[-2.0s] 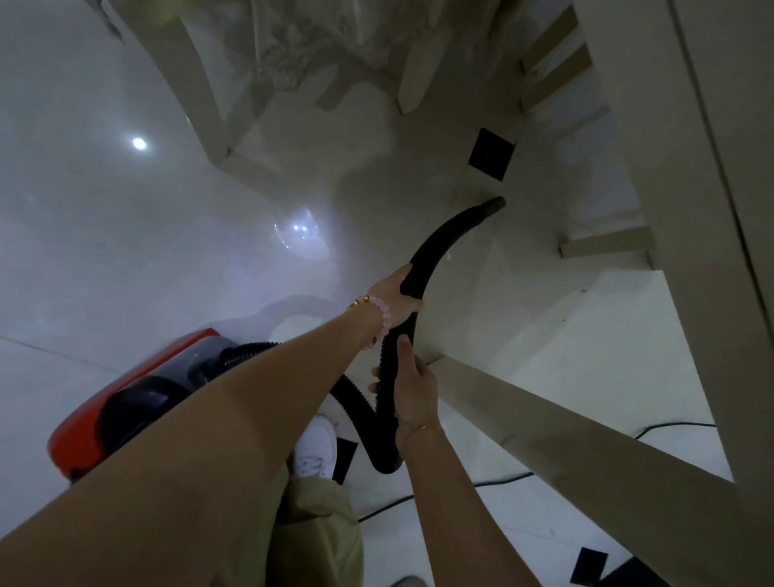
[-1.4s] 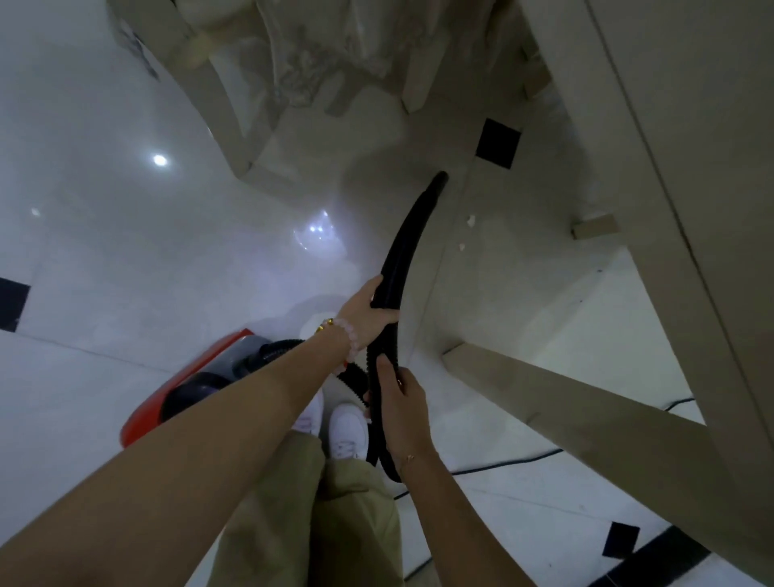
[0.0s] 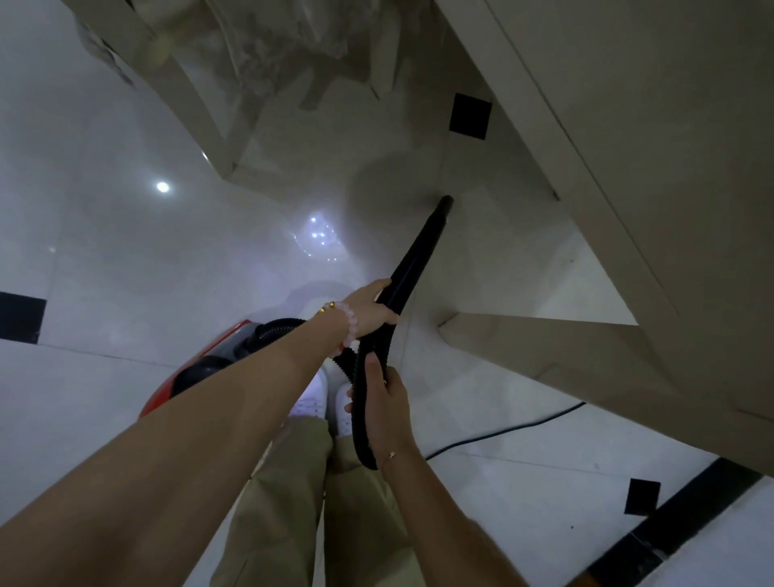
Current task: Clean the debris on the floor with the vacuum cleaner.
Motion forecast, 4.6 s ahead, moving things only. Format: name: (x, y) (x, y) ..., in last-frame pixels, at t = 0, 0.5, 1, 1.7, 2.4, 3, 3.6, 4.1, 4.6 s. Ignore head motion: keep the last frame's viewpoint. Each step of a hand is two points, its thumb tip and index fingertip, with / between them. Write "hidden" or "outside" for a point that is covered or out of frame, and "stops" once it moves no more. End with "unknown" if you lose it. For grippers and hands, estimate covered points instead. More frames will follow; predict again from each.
black ribbed vacuum hose: (381, 327) (378, 332) (379, 344) (385, 328) (400, 249) (440, 278) (426, 325) (336, 325) (209, 390)
left hand: (396, 317)/(392, 280) (394, 317)/(384, 279) (392, 346)/(387, 303) (401, 315)/(392, 279) (408, 230)/(393, 201) (453, 269)/(453, 239) (445, 312)/(442, 282) (347, 309)/(336, 278) (170, 385)/(166, 367)
right hand: (368, 351)/(351, 364) (365, 356)/(349, 373) (358, 389)/(346, 396) (378, 351)/(362, 373) (403, 257)/(392, 280) (432, 285)/(411, 299) (412, 337)/(397, 350) (323, 354)/(318, 375) (190, 405)/(211, 406)

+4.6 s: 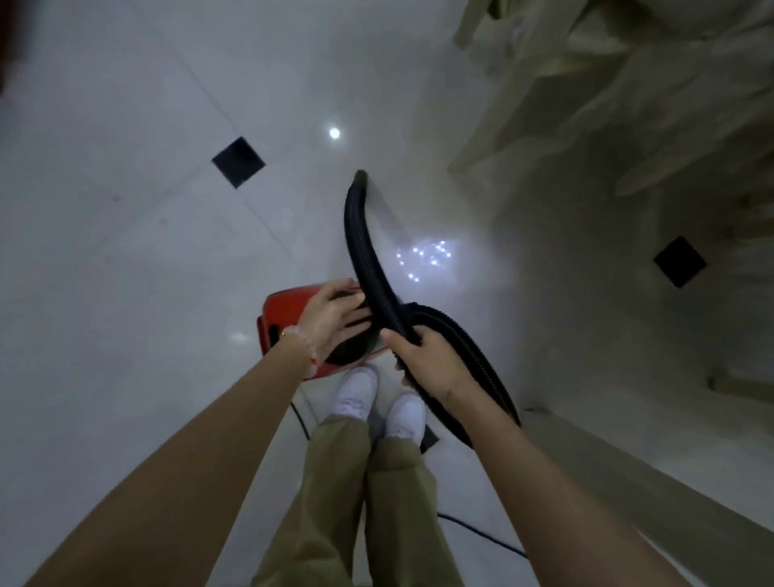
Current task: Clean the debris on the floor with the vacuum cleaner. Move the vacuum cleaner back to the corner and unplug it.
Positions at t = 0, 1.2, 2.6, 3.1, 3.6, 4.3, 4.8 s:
red and black canister vacuum cleaner: (317, 324) (324, 331) hidden hidden hidden outside outside
black ribbed vacuum hose: (399, 327) (354, 315) hidden hidden hidden hidden hidden
left hand: (365, 300)/(363, 284) (334, 344)/(326, 327) unknown
right hand: (382, 327)/(387, 339) (335, 314)/(344, 325) unknown

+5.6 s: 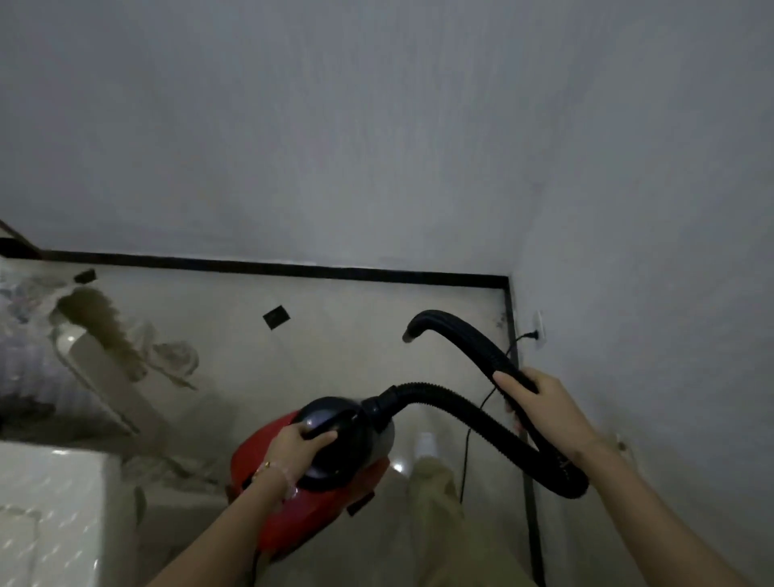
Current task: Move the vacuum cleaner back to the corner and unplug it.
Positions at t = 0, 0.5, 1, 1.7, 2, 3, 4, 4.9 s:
red and black canister vacuum cleaner: (312, 466) (342, 290) (387, 235) (440, 267) (451, 275) (453, 279) stops
black ribbed vacuum hose: (505, 373) (493, 223) (486, 198) (520, 219) (527, 220) (525, 230) (520, 242) (520, 244)
left hand: (336, 432)/(325, 436) (367, 264)/(359, 269) (401, 230)/(394, 232) (455, 260)/(447, 262) (465, 270)/(459, 272) (471, 273)/(461, 276) (466, 273)/(464, 269) (460, 276)/(464, 270)
right hand: (493, 368)/(500, 388) (482, 220)/(484, 235) (481, 202)/(478, 211) (520, 223)/(516, 232) (530, 228)/(526, 233) (525, 233)/(522, 241) (517, 247)/(517, 258) (517, 250)/(520, 257)

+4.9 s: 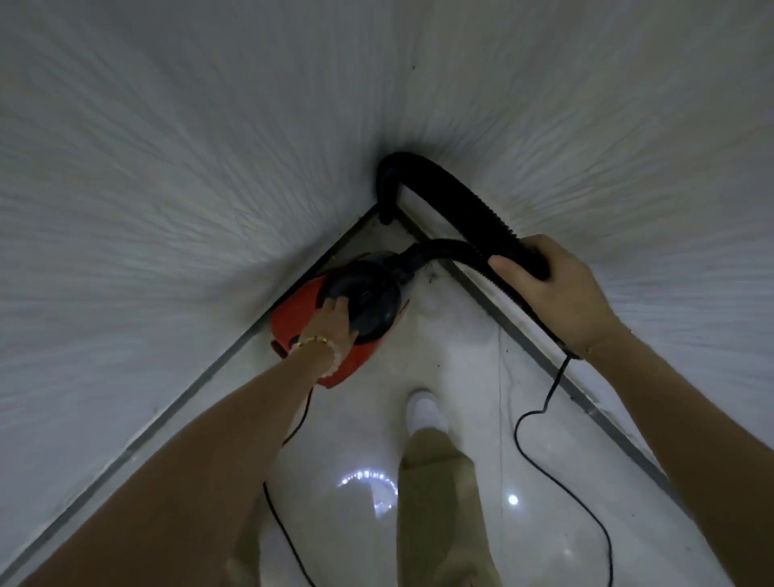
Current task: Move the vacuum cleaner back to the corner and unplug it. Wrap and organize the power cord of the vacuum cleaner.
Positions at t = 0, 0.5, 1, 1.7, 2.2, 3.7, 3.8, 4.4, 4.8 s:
red and black canister vacuum cleaner: (341, 315) (336, 321) (340, 332) stops
black ribbed vacuum hose: (484, 230) (389, 513) stops
black power cord with plug: (532, 462) (532, 462) (532, 462) (491, 396) (464, 407) (483, 421) (472, 414) (417, 402) (393, 384)
left hand: (354, 328)/(340, 294) (359, 316)/(352, 287) (371, 305)/(366, 293) (378, 306)/(372, 296) (379, 304)/(371, 295) (396, 421)/(383, 434) (396, 430)/(384, 442) (416, 430)/(401, 440) (407, 408)/(398, 416)
right hand: (491, 256)/(499, 259) (542, 387)/(585, 370) (534, 364)/(574, 357) (564, 363)/(553, 352) (488, 376)/(476, 367) (441, 491)/(431, 483) (436, 490)/(426, 483) (386, 471)/(383, 465) (413, 479)/(417, 468)

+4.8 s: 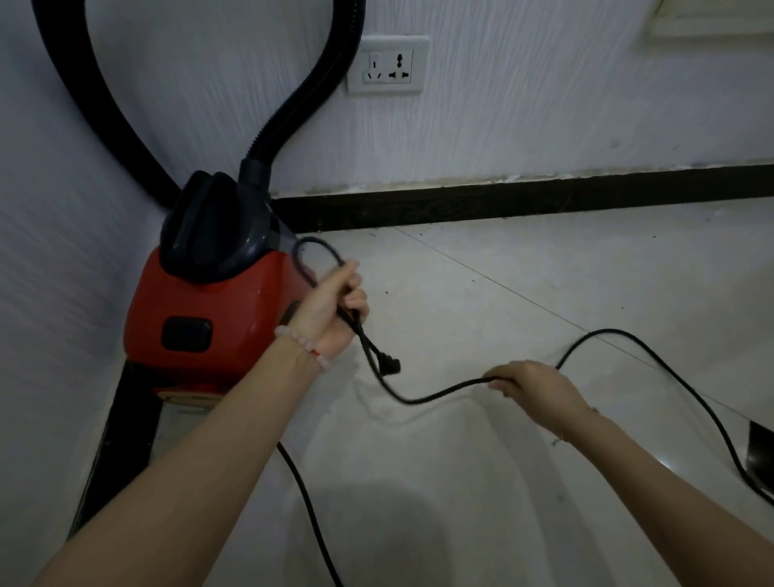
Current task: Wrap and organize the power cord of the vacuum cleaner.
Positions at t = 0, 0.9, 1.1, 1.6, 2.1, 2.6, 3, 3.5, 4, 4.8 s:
black power cord with plug: (381, 369) (388, 343) (409, 346) (419, 348) (381, 332) (440, 371) (388, 337) (411, 263) (413, 281) (365, 293)
left hand: (360, 263)/(357, 269) (399, 302)/(404, 304) (417, 310)/(426, 312) (444, 315)/(443, 319) (381, 285)/(376, 293) (474, 351)/(477, 348) (417, 303)/(406, 311) (427, 235)/(433, 232) (434, 255)/(422, 240) (365, 264)/(367, 269)
right hand: (486, 374)/(480, 371) (498, 353)/(487, 350) (481, 341)/(464, 336) (442, 367)/(435, 357) (502, 416)/(495, 427) (463, 357)/(474, 343) (519, 334)/(509, 345) (508, 129)/(500, 133) (449, 266)/(434, 263) (479, 355)/(459, 366)

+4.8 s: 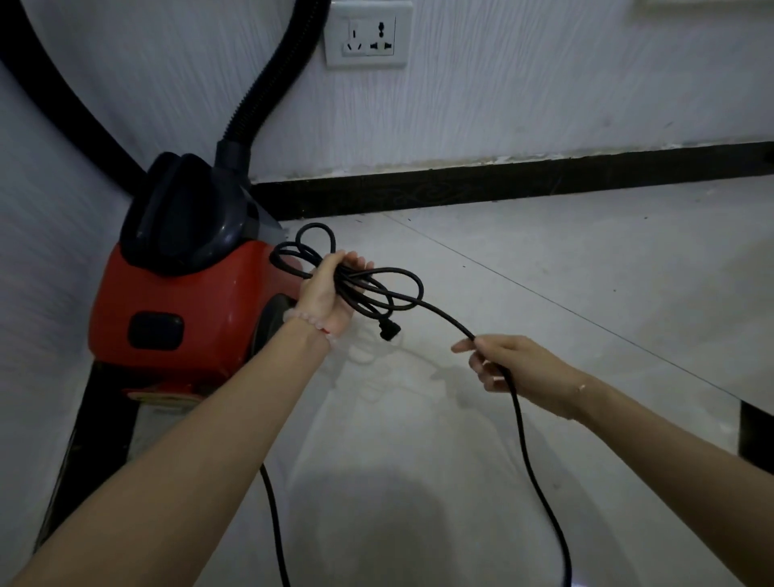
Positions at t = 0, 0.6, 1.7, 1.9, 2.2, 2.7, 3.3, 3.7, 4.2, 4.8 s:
black power cord with plug: (351, 281) (414, 338) (396, 324) (403, 328) (377, 310) (345, 299) (336, 417) (309, 453) (282, 489) (198, 485)
left hand: (349, 251)/(352, 255) (430, 335)/(441, 316) (416, 294)/(421, 298) (433, 310)/(422, 299) (390, 287)/(391, 283) (341, 263)/(353, 261) (351, 381)/(357, 388) (317, 409)/(348, 404) (309, 447)/(288, 471) (217, 460)/(211, 461)
right hand: (471, 342)/(451, 355) (447, 341)/(450, 323) (426, 337)/(402, 309) (420, 348)/(399, 329) (419, 370)/(413, 348) (471, 419)/(451, 424) (413, 388)/(403, 393) (311, 404)/(307, 376) (336, 429)/(318, 431) (245, 466)/(228, 486)

